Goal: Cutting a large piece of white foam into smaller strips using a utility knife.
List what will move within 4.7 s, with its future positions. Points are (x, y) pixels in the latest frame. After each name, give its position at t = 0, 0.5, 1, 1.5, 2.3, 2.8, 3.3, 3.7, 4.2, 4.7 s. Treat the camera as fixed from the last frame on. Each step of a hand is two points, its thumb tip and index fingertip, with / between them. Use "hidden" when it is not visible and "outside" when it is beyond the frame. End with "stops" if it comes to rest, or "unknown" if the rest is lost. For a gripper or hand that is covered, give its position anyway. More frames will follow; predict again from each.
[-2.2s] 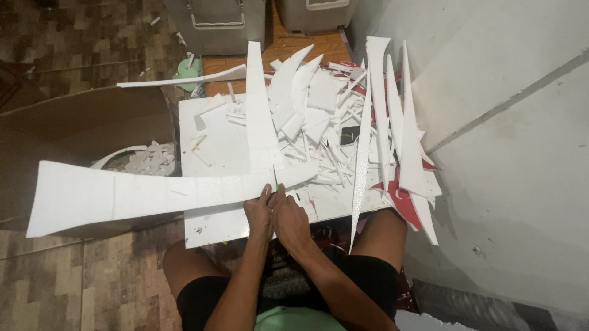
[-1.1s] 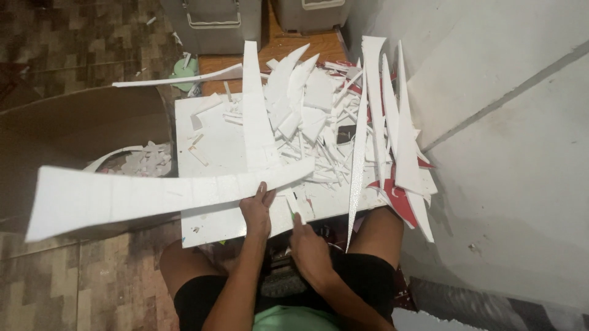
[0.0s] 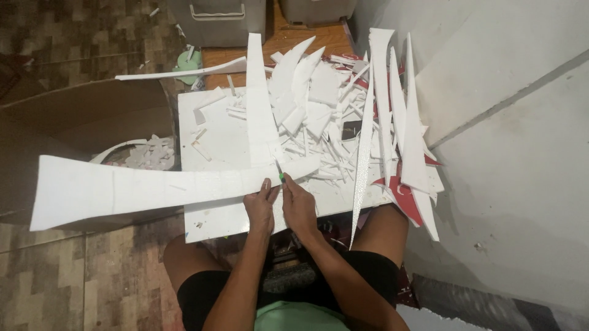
green utility knife: (283, 177) (284, 185) (286, 195) (297, 198) (283, 182) (287, 192) (279, 181) (278, 181) (279, 189) (308, 195)
right hand: (286, 186)/(285, 173) (287, 196)/(287, 183) (289, 207)/(288, 192) (301, 210)/(299, 197) (285, 190)/(286, 181) (290, 198)/(288, 188) (282, 199)/(282, 179) (278, 198)/(282, 179) (277, 209)/(285, 187) (306, 201)/(311, 188)

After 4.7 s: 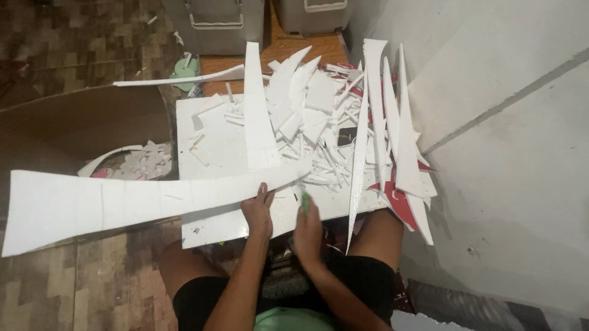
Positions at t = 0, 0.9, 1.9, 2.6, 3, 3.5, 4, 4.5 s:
long tapered white foam piece: (154, 200) (139, 193) (143, 207) (142, 205) (145, 205) (140, 198) stops
green utility knife: (305, 200) (283, 192) (277, 191) (282, 201) (292, 216) (285, 184) (280, 186) (284, 198)
left hand: (264, 187)/(262, 199) (269, 186)/(270, 196) (268, 185)/(273, 192) (265, 187)/(269, 191) (262, 184)/(256, 205) (265, 185)/(266, 196) stops
right hand: (303, 206)/(308, 193) (288, 201)/(286, 190) (278, 199)/(279, 191) (282, 210)/(284, 202) (296, 223)/(290, 227) (289, 194)/(288, 183) (281, 196)/(283, 186) (287, 208)/(286, 195)

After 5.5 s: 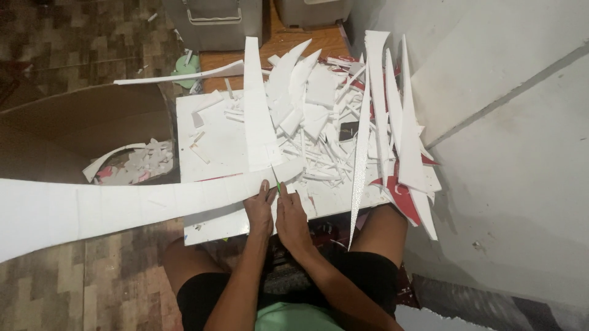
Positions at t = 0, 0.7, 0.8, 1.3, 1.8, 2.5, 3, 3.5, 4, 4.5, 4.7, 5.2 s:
long tapered white foam piece: (140, 205) (141, 205) (141, 205) (142, 205) (141, 207) (146, 197) (144, 196) (142, 202) (142, 203) (142, 203) (142, 201) (176, 184)
green utility knife: (279, 186) (278, 184) (278, 184) (278, 182) (279, 198) (291, 188) (285, 187) (283, 186) (279, 185) (283, 197) (303, 200) (317, 179)
left hand: (269, 180)/(274, 189) (269, 179)/(275, 187) (268, 179)/(273, 189) (268, 181)/(273, 192) (266, 179)/(273, 190) (268, 182)/(272, 194) (267, 183)/(269, 194) (270, 180)/(274, 190) (269, 182)/(273, 187) (267, 181)/(273, 197) (266, 181)/(262, 200) (277, 185)/(276, 192)
right hand: (282, 202)/(284, 182) (279, 200)/(280, 181) (280, 201)/(281, 182) (279, 198)/(281, 180) (280, 213)/(287, 196) (295, 196)/(294, 187) (289, 196)/(288, 185) (283, 202)/(286, 182) (280, 204)/(282, 183) (282, 220)/(286, 196) (302, 214)/(307, 195) (303, 176)/(306, 187)

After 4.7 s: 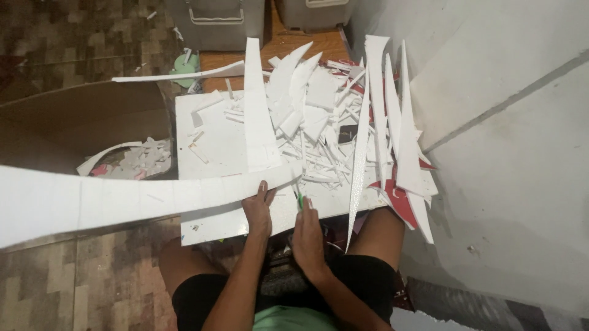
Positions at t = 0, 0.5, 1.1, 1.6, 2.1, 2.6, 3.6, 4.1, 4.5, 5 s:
long tapered white foam piece: (138, 200) (174, 184) (164, 166) (139, 195) (137, 203) (136, 204) (135, 205) (166, 179) (150, 170) (138, 188)
green utility knife: (301, 200) (315, 180) (311, 181) (288, 201) (276, 200) (276, 198) (285, 210) (312, 177) (304, 177) (283, 190)
left hand: (264, 182)/(260, 200) (275, 186)/(274, 193) (276, 192)/(270, 187) (265, 183)/(274, 191) (262, 179)/(273, 189) (262, 179)/(272, 189) (260, 181)/(262, 197) (277, 191)/(272, 190) (276, 187)/(268, 180) (271, 181)/(272, 188)
right hand: (300, 214)/(305, 196) (301, 176)/(304, 187) (299, 177)/(300, 187) (290, 206)/(288, 201) (276, 208)/(278, 197) (274, 208)/(278, 194) (287, 217)/(284, 205) (299, 178)/(303, 179) (292, 176)/(295, 179) (285, 200)/(285, 189)

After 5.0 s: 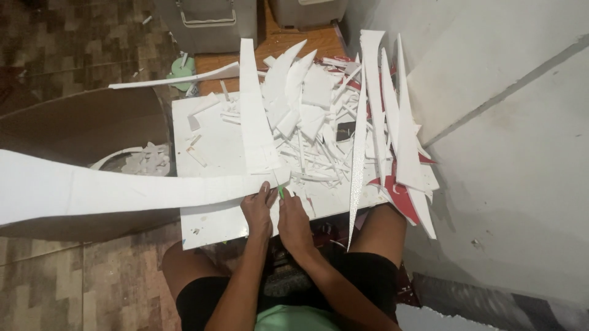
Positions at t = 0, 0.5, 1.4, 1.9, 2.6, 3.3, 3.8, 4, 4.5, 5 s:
long tapered white foam piece: (136, 193) (136, 193) (226, 164) (267, 178) (282, 172) (281, 163) (275, 159) (278, 159) (282, 170) (269, 161)
green utility knife: (281, 191) (282, 193) (377, 127) (379, 108) (381, 83) (325, 104) (296, 120) (298, 122) (299, 71) (301, 112)
left hand: (269, 182)/(270, 189) (268, 183)/(269, 190) (134, 179)/(144, 175) (198, 223)/(200, 213) (198, 253)/(198, 243) (223, 248)/(220, 237) (261, 133)/(249, 128) (271, 134)/(261, 127) (276, 147)/(268, 138) (261, 132)/(250, 126)
right hand: (283, 201)/(283, 190) (283, 197)/(283, 190) (359, 127)/(365, 134) (368, 99)/(367, 98) (364, 76)/(364, 80) (304, 112)/(312, 108) (275, 132)/(285, 121) (278, 132)/(286, 122) (263, 86)/(291, 71) (275, 125)/(295, 113)

